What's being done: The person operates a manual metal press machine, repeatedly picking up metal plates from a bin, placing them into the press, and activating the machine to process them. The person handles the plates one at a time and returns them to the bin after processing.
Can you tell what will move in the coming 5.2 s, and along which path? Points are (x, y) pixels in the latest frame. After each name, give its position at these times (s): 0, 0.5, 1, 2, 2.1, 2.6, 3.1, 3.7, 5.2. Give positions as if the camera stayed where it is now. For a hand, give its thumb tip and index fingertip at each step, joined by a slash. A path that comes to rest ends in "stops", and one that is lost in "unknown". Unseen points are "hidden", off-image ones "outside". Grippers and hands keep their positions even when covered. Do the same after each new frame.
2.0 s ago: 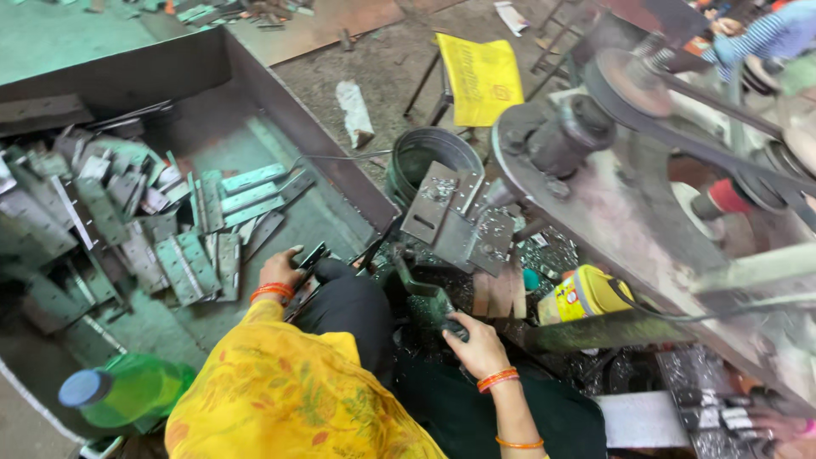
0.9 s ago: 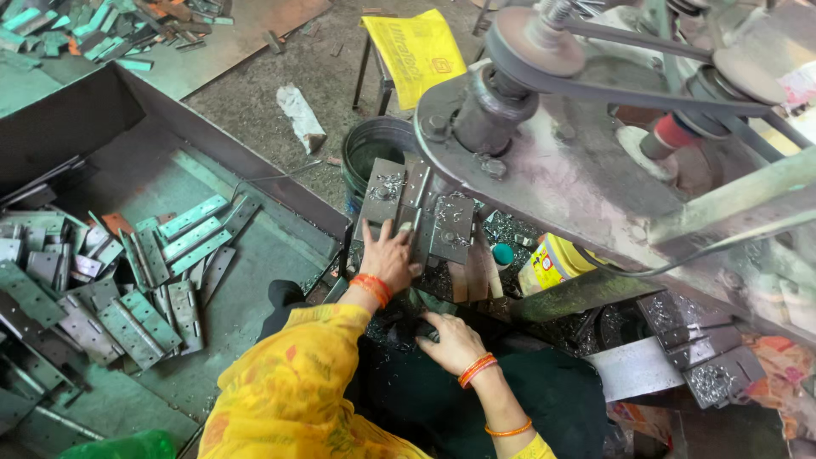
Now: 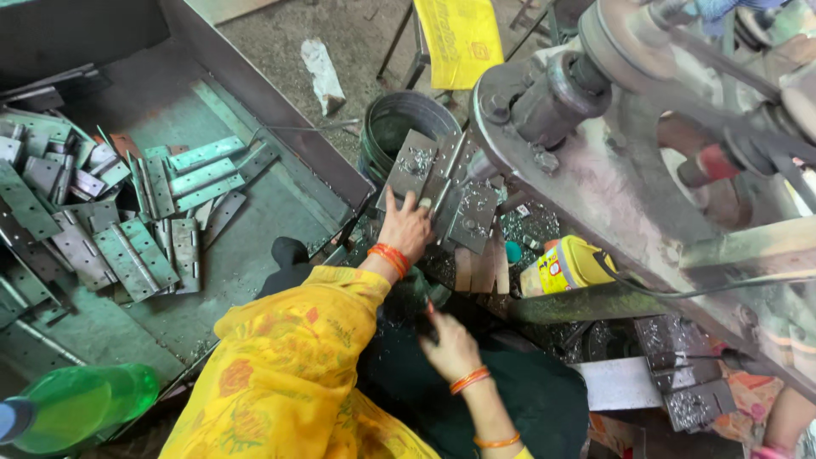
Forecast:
dark steel hinge: (446, 181) (437, 191) (441, 192) (441, 192) (442, 191) (451, 186) (446, 183) (448, 173) (476, 238)
left hand: (427, 229)/(420, 217) (430, 220)/(424, 209) (432, 221)/(424, 216) (432, 221)/(427, 220) (431, 222)/(427, 219) (438, 217)/(434, 209) (437, 209)/(433, 196) (434, 205)/(433, 187) (438, 225)/(446, 213)
right hand: (422, 335)/(425, 310) (420, 345)/(422, 320) (419, 345)/(425, 321) (416, 349)/(419, 322) (424, 340)/(427, 314) (413, 357)/(418, 333) (430, 329)/(433, 303) (417, 346)/(422, 318) (486, 264)/(489, 257)

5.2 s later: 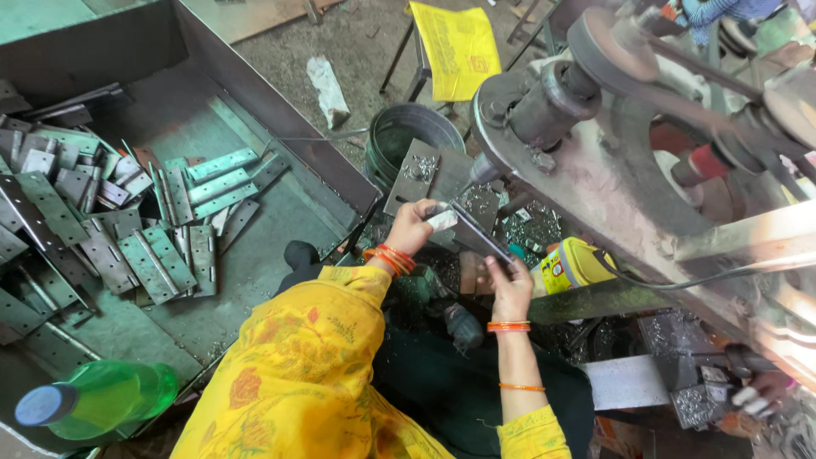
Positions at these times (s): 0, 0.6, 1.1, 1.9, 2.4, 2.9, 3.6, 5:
press lever with black grip: (440, 303) (440, 303) (425, 306) (421, 310) (429, 302) (430, 302) (427, 300) (416, 284)
dark steel hinge: (479, 236) (436, 218) (440, 211) (440, 194) (447, 188) (449, 188) (451, 182) hidden
open greenish steel hinge: (157, 264) (157, 264) (157, 264) (157, 264) (157, 264) (157, 264) (157, 264) (152, 246)
left hand: (442, 223)/(450, 211) (435, 255)/(428, 221) (430, 247)/(427, 223) (432, 222)/(431, 208) (438, 209)/(440, 198) (439, 223)/(436, 205) (444, 214)/(438, 199) (211, 257)/(164, 250)
right hand: (489, 261)/(493, 254) (444, 262)/(443, 243) (422, 346)/(432, 316) (417, 351)/(423, 321) (433, 330)/(437, 305) (430, 338)/(435, 309) (433, 336)/(436, 312) (439, 319)/(443, 299)

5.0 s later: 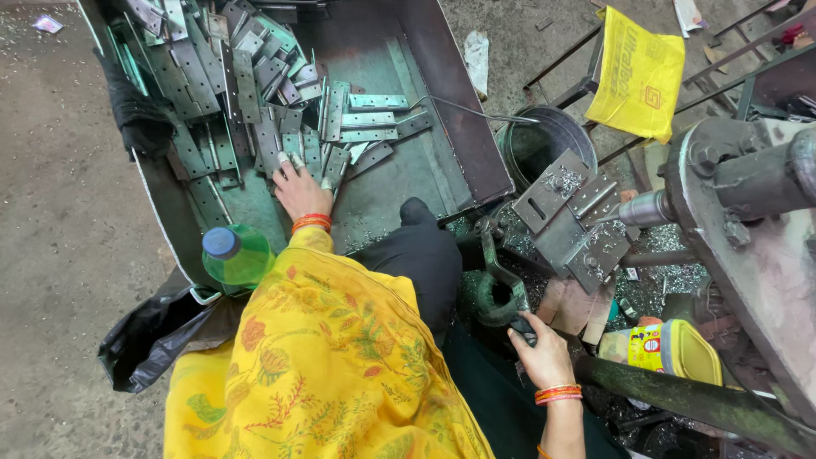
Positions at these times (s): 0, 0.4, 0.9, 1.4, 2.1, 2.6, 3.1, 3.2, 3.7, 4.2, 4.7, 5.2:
press lever with black grip: (501, 288) (504, 291) (506, 295) (505, 290) (502, 301) (499, 302) (497, 317) (501, 311) (496, 318) (488, 318) (505, 308) (503, 314)
open greenish steel hinge: (301, 153) (328, 178) (376, 202) (383, 191) (592, 216) (591, 204) (593, 207) (594, 204) (598, 196) (584, 205) (590, 205) (594, 202)
folded steel hinge: (334, 167) (347, 187) (396, 212) stops
left hand: (327, 182)/(293, 160) (339, 206)/(319, 184) (377, 224)/(373, 200) (375, 199)/(364, 166) (539, 230)/(561, 215) (530, 259)/(548, 227) (534, 250)/(547, 232) (538, 253)/(538, 234) (546, 238)/(547, 227) (552, 230)/(558, 217) (555, 232)/(558, 216) (561, 224)/(566, 205)
right hand: (511, 332)/(522, 314) (512, 334)/(523, 316) (511, 334)/(520, 317) (509, 331)/(519, 315) (502, 330)/(515, 310) (499, 333)/(513, 312) (481, 353)/(494, 329) (497, 344)/(512, 322) (476, 357)/(489, 332) (474, 355)/(489, 331) (506, 340)/(518, 319) (495, 345)/(504, 323)

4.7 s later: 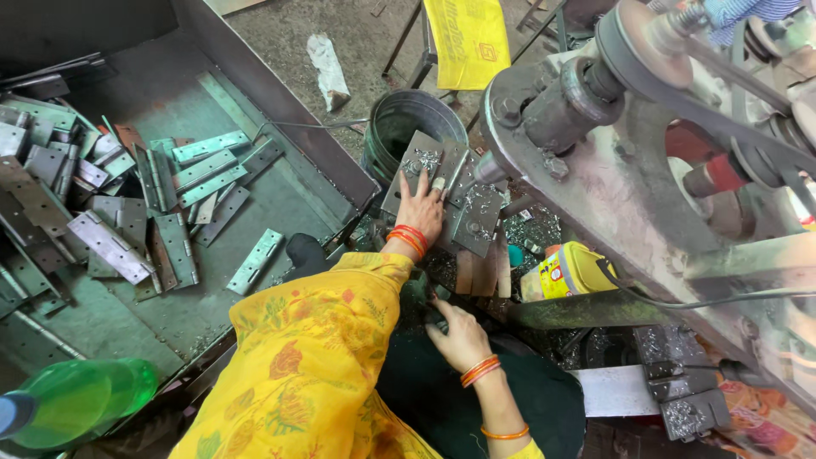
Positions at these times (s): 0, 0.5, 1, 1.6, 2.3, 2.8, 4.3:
open greenish steel hinge: (454, 176) (456, 173) (460, 167) (443, 192) (438, 222) (467, 229) (439, 187)
left hand: (441, 208)/(440, 191) (444, 199)/(443, 179) (444, 199)/(441, 187) (431, 239)/(422, 230) (430, 237)/(441, 217) (428, 207)/(432, 189) (433, 221)/(427, 204)
right hand: (432, 328)/(437, 303) (423, 338)/(426, 313) (409, 356)/(416, 329) (425, 329)/(431, 303) (429, 308)/(441, 287) (477, 259)/(485, 248) (410, 343)/(419, 314)

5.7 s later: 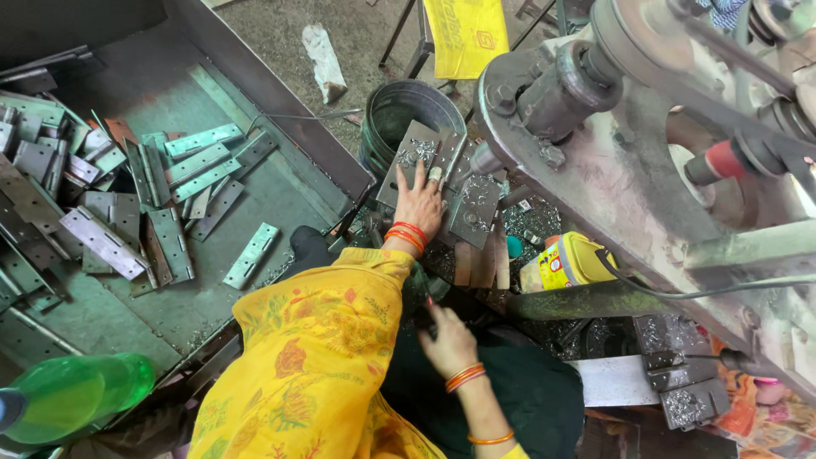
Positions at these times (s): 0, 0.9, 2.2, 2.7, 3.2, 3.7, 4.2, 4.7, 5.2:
press lever with black grip: (423, 301) (415, 281) (423, 292) (424, 293) (415, 306) (426, 292) (428, 291) (419, 303) (425, 295)
folded steel hinge: (251, 255) (270, 249) (446, 199) (452, 168) (452, 164) (454, 158) (449, 177) (453, 173) (457, 158)
left hand: (443, 202)/(437, 184) (280, 262)/(267, 238) (427, 246)/(437, 213) (434, 227)/(430, 207) (437, 226)/(435, 203) (446, 218)/(434, 196) (441, 206)/(436, 196) (442, 207)/(442, 191) (448, 196)/(443, 178)
right hand: (421, 336)/(430, 306) (433, 315)/(437, 292) (423, 315)/(431, 292) (422, 318)/(430, 294) (406, 348)/(410, 318) (432, 324)/(437, 297) (426, 326)/(432, 300) (409, 345)/(415, 319) (421, 335)/(430, 306)

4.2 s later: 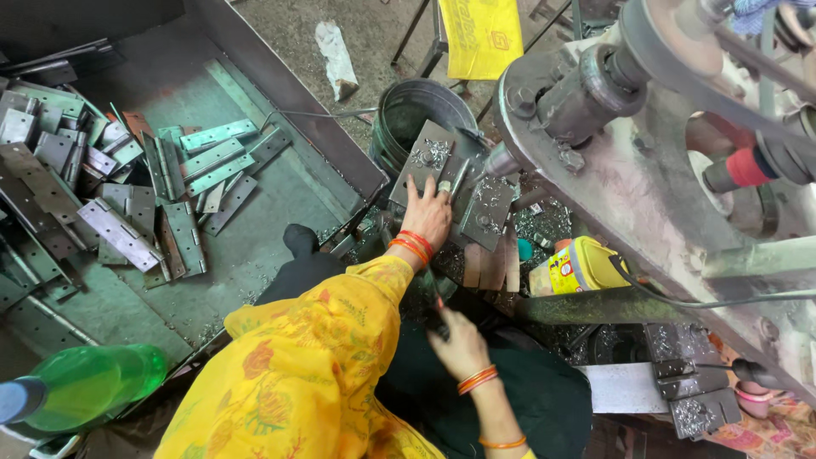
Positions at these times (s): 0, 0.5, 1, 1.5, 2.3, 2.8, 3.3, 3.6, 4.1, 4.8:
folded steel hinge: (456, 182) (460, 178) (464, 164) (459, 167) (447, 210) (488, 242) (442, 211) (448, 210) (450, 199) (454, 183)
left hand: (447, 211)/(443, 200) (449, 212)/(449, 196) (455, 201)/(450, 183) (447, 201)/(444, 184) (438, 236)/(440, 220) (457, 227)/(460, 211) (441, 245)/(438, 213) (442, 248)/(440, 212) (441, 237)/(438, 214) (444, 207)/(441, 196)
right hand: (431, 332)/(437, 306) (414, 351)/(420, 324) (426, 341)/(436, 312) (427, 335)/(432, 308) (428, 322)/(439, 292) (486, 265)/(497, 252) (444, 262)/(443, 231) (439, 300)/(449, 267) (417, 349)/(423, 319) (417, 345)/(423, 315)

